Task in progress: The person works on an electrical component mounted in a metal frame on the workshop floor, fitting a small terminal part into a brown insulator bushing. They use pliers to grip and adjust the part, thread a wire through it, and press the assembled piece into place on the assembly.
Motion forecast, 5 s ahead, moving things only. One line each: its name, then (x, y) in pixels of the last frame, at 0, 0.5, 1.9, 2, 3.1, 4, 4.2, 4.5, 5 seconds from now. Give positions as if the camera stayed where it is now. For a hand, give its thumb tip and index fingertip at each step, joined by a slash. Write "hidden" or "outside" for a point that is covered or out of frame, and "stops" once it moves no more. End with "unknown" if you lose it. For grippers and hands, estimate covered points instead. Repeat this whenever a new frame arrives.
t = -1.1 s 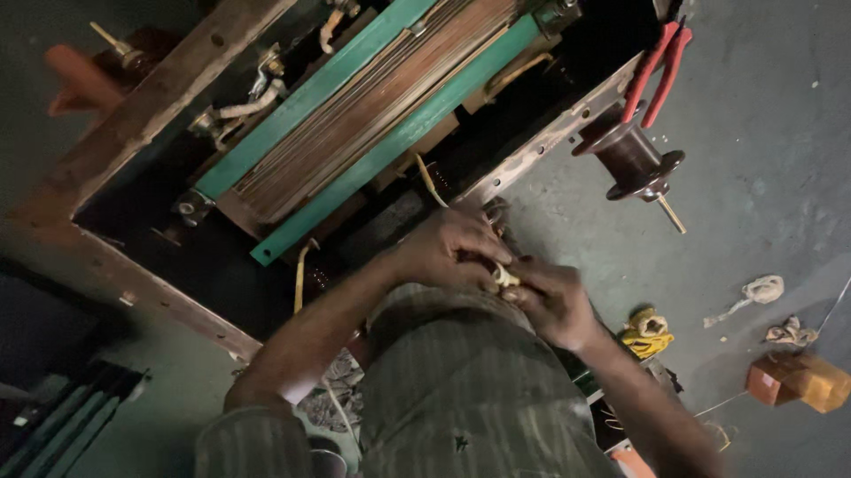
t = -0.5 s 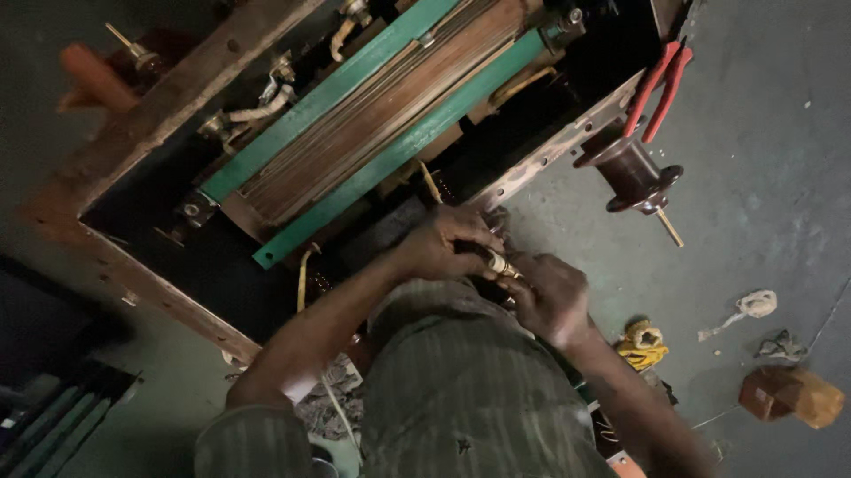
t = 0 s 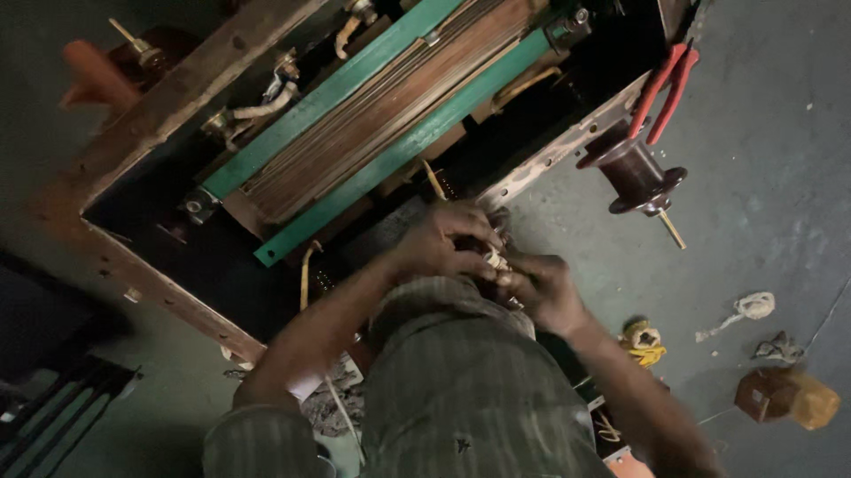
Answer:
brass terminal rod with taped yellow lead wire: (497, 263) (492, 261) (479, 223) (469, 236) (470, 219) (483, 215) (481, 217) (482, 215) (474, 221)
left hand: (492, 274)/(498, 248) (490, 272)/(487, 244) (464, 231)/(474, 208) (463, 245)/(468, 218) (453, 230)/(465, 202) (428, 169)/(431, 143) (440, 191)/(443, 170) (438, 186)/(444, 161) (412, 178)/(437, 151)
right hand: (500, 277)/(496, 273) (495, 263)/(483, 269) (473, 241)/(477, 226) (484, 236)/(472, 240) (471, 237)/(476, 222) (488, 229)/(486, 203) (487, 232)/(485, 232) (489, 236)/(483, 231) (483, 241)/(478, 226)

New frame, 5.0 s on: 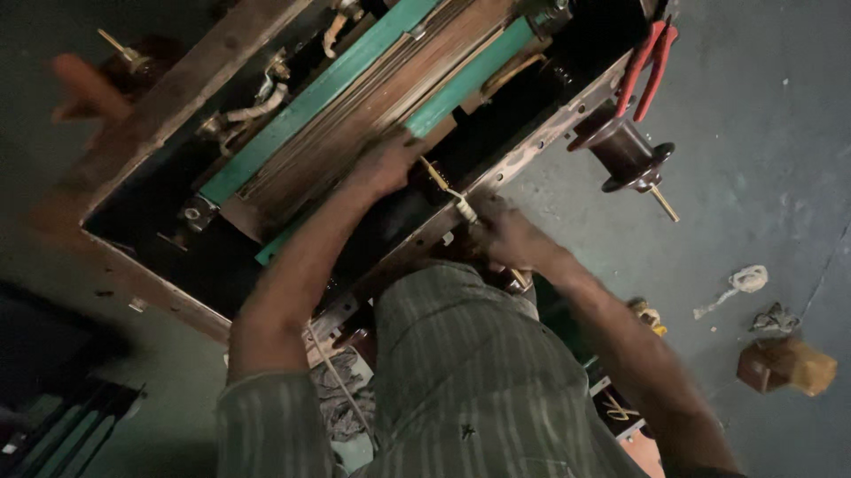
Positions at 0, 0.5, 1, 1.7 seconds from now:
brass terminal rod with taped yellow lead wire: (468, 212) (474, 227) (467, 219) (468, 177)
left hand: (404, 175)/(426, 147) (430, 168)/(427, 169) (426, 171)/(435, 167) (418, 190)/(406, 173)
right hand: (478, 231)/(472, 217) (486, 244)/(481, 252) (475, 233)/(484, 203) (485, 178)/(460, 155)

